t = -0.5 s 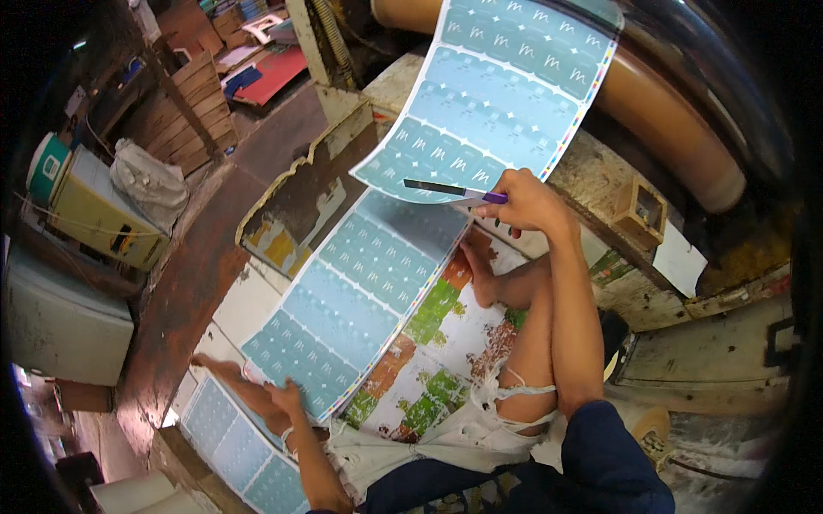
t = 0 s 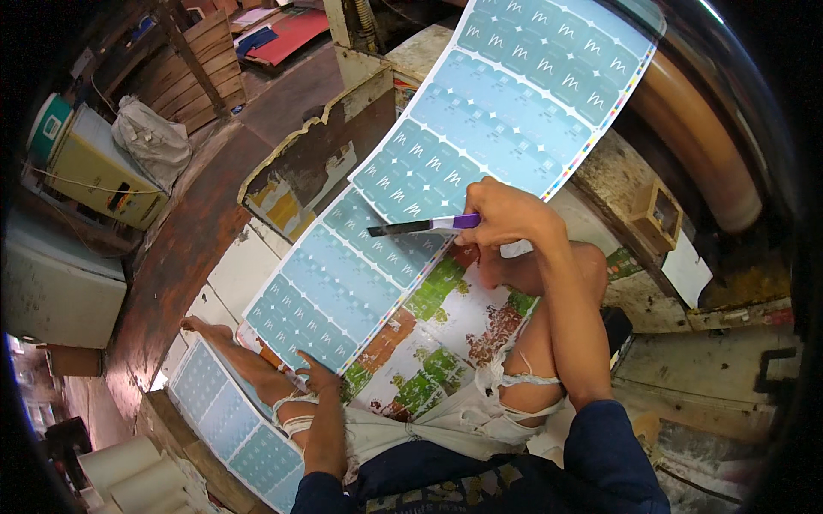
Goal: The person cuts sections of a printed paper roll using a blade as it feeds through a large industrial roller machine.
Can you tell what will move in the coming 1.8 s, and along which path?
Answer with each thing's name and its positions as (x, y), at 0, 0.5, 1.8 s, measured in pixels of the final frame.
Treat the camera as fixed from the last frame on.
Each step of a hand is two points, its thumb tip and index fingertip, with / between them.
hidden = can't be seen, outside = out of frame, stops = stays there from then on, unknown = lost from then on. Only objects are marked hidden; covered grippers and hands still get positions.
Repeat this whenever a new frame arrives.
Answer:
purple-handled cutting blade: (427, 226) (397, 297) (630, 96)
teal and blue printed paper sheet: (499, 118) (486, 146) (463, 145)
teal and blue printed paper sheet: (347, 270) (324, 264) hidden
left hand: (337, 372)/(297, 352) (363, 277)/(392, 275) (339, 326)/(329, 315)
right hand: (470, 241)/(478, 222) (446, 291)/(454, 286) (632, 94)/(625, 94)

